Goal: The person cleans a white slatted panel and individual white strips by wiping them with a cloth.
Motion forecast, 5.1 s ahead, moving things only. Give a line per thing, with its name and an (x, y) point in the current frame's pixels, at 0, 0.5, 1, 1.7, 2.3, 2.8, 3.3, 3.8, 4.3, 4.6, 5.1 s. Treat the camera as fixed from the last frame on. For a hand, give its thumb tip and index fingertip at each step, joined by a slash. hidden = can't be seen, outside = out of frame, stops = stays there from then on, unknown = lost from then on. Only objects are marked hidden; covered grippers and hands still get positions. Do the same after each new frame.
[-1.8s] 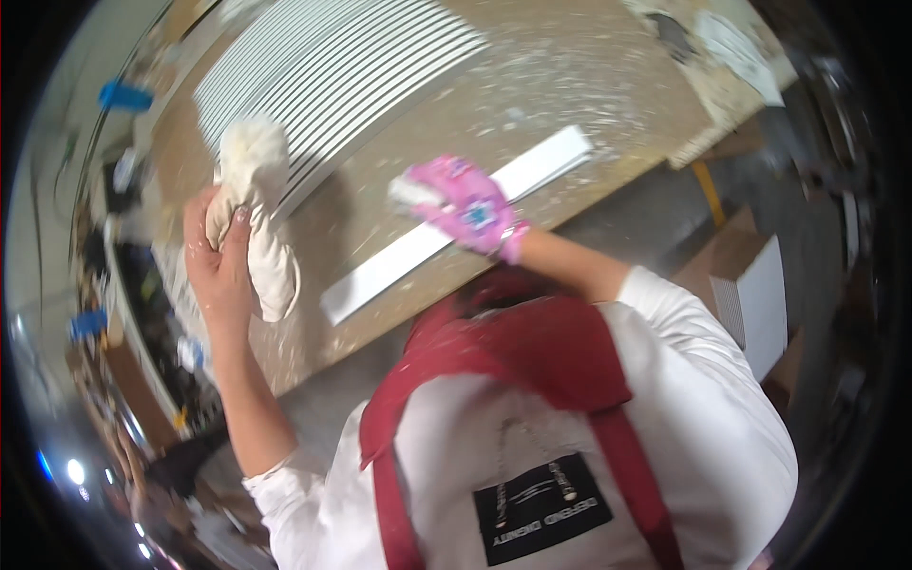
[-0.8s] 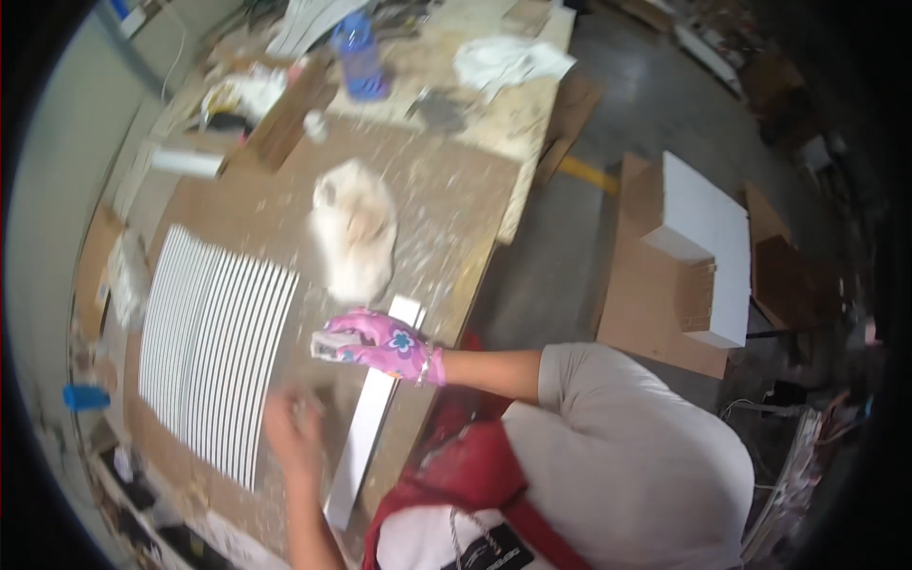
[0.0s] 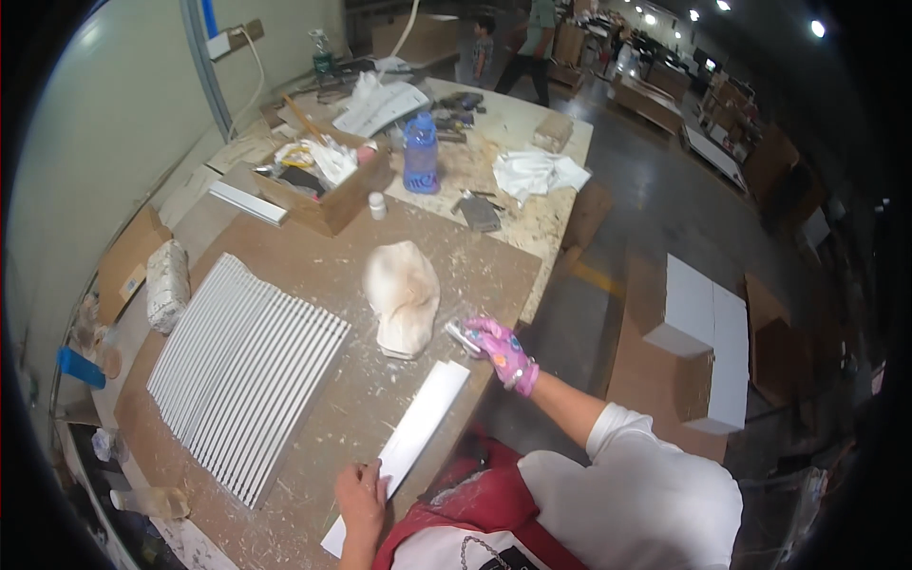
small gray-white sanding block: (463, 338) (447, 341) (476, 331) (484, 357) (318, 559) (309, 455) (376, 346) (367, 398) (370, 399) (442, 323) (418, 337)
left hand: (389, 482)/(376, 465) (401, 479)/(373, 459) (400, 477)/(374, 461) (399, 472)/(371, 455) (397, 453)/(381, 441) (407, 460)/(377, 444) (401, 474)/(374, 455) (390, 484)/(366, 463) (317, 457)/(283, 432) (310, 457)/(277, 429) (319, 462)/(298, 438)
right hand: (471, 335)/(463, 324) (454, 341)/(444, 328) (477, 334)/(473, 321) (485, 352)/(477, 344) (327, 552)/(315, 547) (321, 457)/(304, 442) (386, 341)/(375, 330) (374, 397)/(363, 382) (376, 399)/(365, 382) (453, 321)/(443, 309) (434, 333)/(422, 321)

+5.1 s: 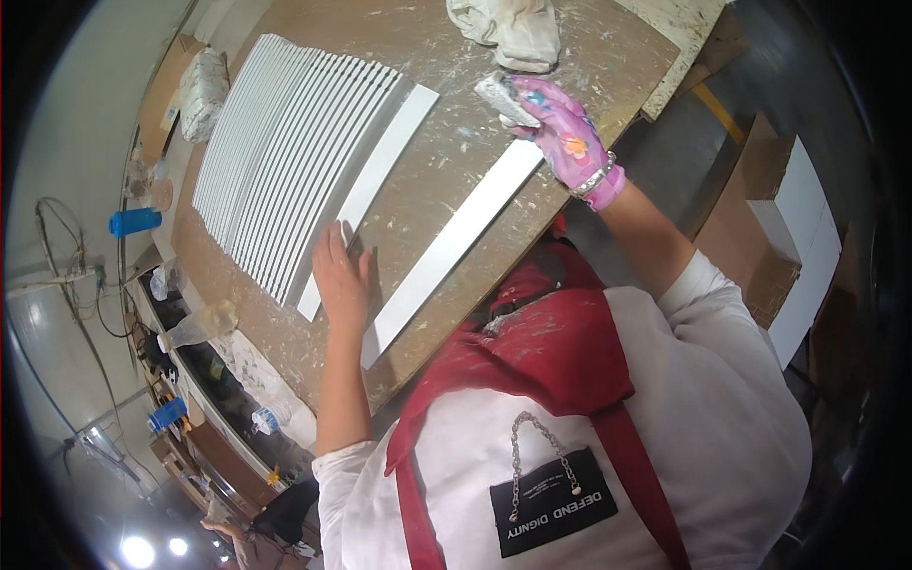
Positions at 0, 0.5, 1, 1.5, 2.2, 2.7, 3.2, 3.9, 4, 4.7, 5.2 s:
small gray-white sanding block: (504, 100) (558, 109) (578, 139) (347, 383) (409, 148) (398, 173) (339, 351) (552, 120) (571, 138) (485, 67) (450, 88)
long white strip: (359, 197) (437, 248) (444, 250) (435, 267) (457, 259) (460, 237) (464, 235) (453, 243) (452, 245) (468, 248) (468, 248)
long white strip: hidden hidden hidden hidden hidden hidden hidden hidden (331, 189) (339, 193) (354, 198)
left hand: (364, 253)/(340, 226) (423, 297)/(399, 270) (440, 294)/(412, 270) (451, 272)/(427, 249) (449, 269)/(436, 263) (469, 274)/(436, 238) (467, 262)/(443, 231) unknown
right hand: (527, 96)/(512, 79) (573, 104)/(557, 86) (582, 135)/(568, 114) (351, 373)/(341, 367) (418, 156)/(402, 135) (400, 178)/(388, 156) (347, 343)/(334, 338) (566, 120)/(556, 103) (580, 138)/(569, 126) (487, 61)/(477, 57) (449, 91)/(455, 85)

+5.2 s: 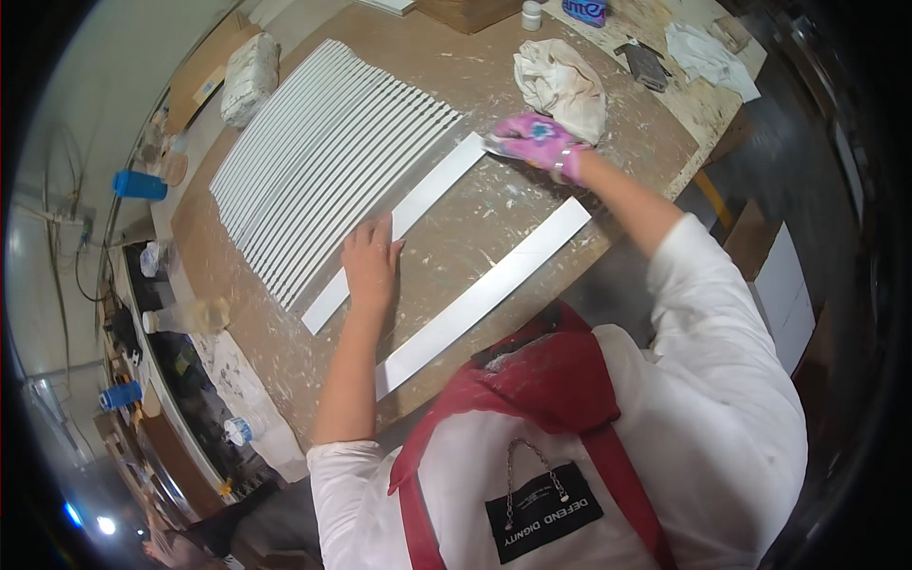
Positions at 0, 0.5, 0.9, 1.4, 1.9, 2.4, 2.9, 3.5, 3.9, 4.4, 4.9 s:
cream wiping cloth: (561, 87) (561, 87) (561, 87) (561, 87) (561, 87) (561, 87) (561, 87) (561, 87) (572, 95) (567, 206) (414, 60)
small gray-white sanding block: (502, 145) (315, 325) (284, 312) (456, 173) (463, 241) (597, 201) (382, 292) (354, 241) (406, 290) (397, 291) (409, 286)
long white strip: (390, 227) (418, 256) (425, 240) (438, 300) (464, 293) (472, 288) (472, 291) (465, 300) (470, 291) stops
left hand: (398, 242)/(386, 217) (428, 245)/(426, 226) (441, 232)/(432, 213) (434, 302)/(432, 287) (459, 309)/(451, 287) (473, 319)/(453, 277) (488, 310)/(460, 268) (455, 307)/(439, 274) (574, 98)/(570, 58) (603, 180)/(600, 154) (451, 100)/(454, 64)
right hand: (503, 149)/(505, 144) (332, 313)/(322, 306) (298, 312)/(290, 306) (481, 188)/(463, 156) (479, 254)/(469, 223) (612, 206)/(604, 181) (408, 298)/(383, 280) (369, 254)/(352, 232) (420, 300)/(404, 281) (413, 306)/(400, 286) (417, 302)/(409, 282)

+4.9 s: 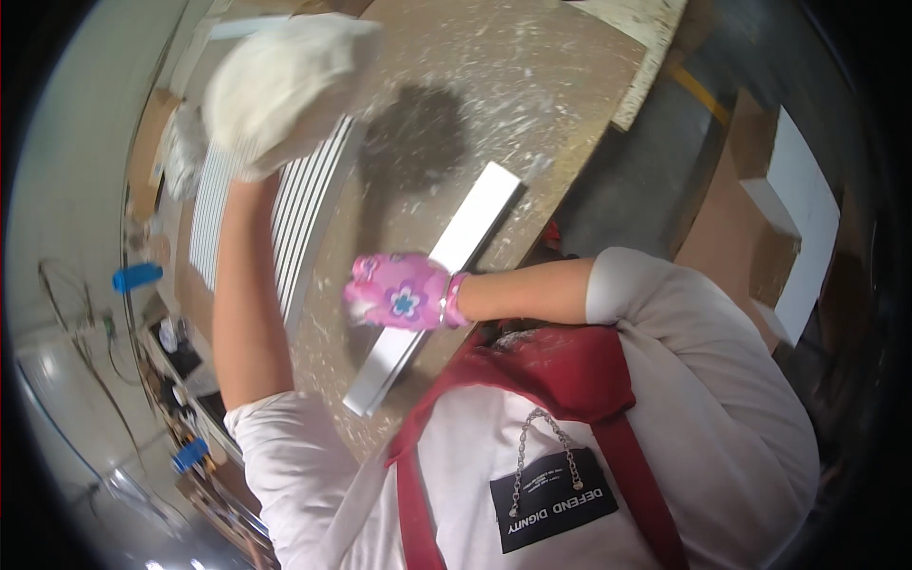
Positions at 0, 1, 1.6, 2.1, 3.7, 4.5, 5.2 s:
cream wiping cloth: (285, 88) (309, 386) (309, 395) (309, 395) (493, 153) (445, 100) (449, 99)
small gray-white sanding block: (362, 304) (364, 286) (365, 284) (370, 287) (356, 327) (354, 325) (415, 85)
long white strip: (436, 278) (436, 278) (474, 318) (443, 295) (442, 275) (442, 275) (426, 286)
left hand: (326, 116)/(316, 78) (286, 388)/(272, 386) (429, 392)/(403, 376) (409, 382)/(380, 364) (490, 177)/(512, 148) (457, 150)/(495, 114) (401, 337)/(389, 307)
right hand: (374, 317)/(362, 299) (376, 293)/(356, 262) (379, 294)/(352, 253) (386, 296)/(366, 263) (371, 338)/(359, 313) (374, 335)/(350, 302) (426, 84)/(414, 74)

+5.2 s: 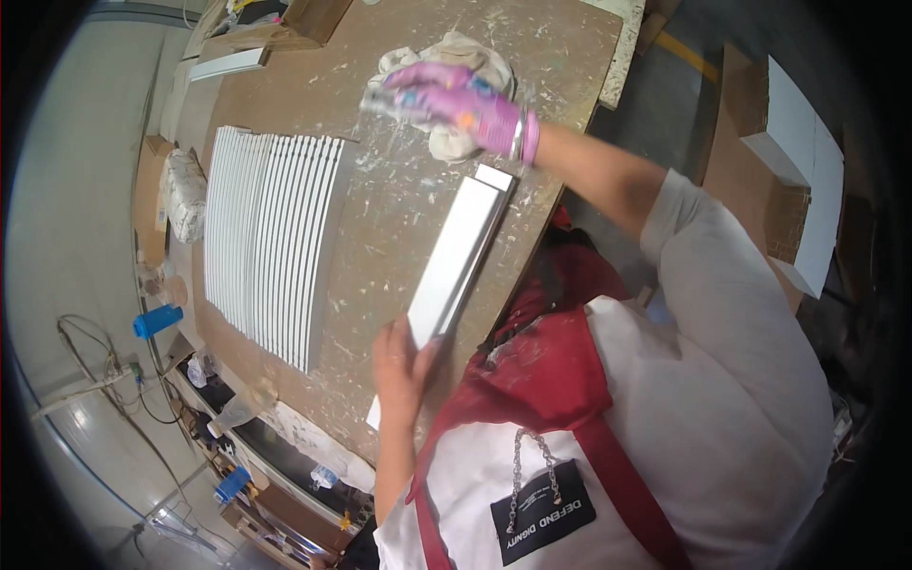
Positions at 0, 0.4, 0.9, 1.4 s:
small gray-white sanding block: (388, 101) (423, 52) (431, 41) (417, 59)
long white strip: (435, 295) (378, 284) (376, 281) (435, 298)
left hand: (419, 347)/(403, 320) (359, 316)/(391, 318) (381, 313)/(372, 276) (451, 332)/(429, 296)
right hand: (397, 99)/(385, 91) (444, 43)/(420, 46) (454, 35)/(432, 39) (436, 46)/(412, 53)

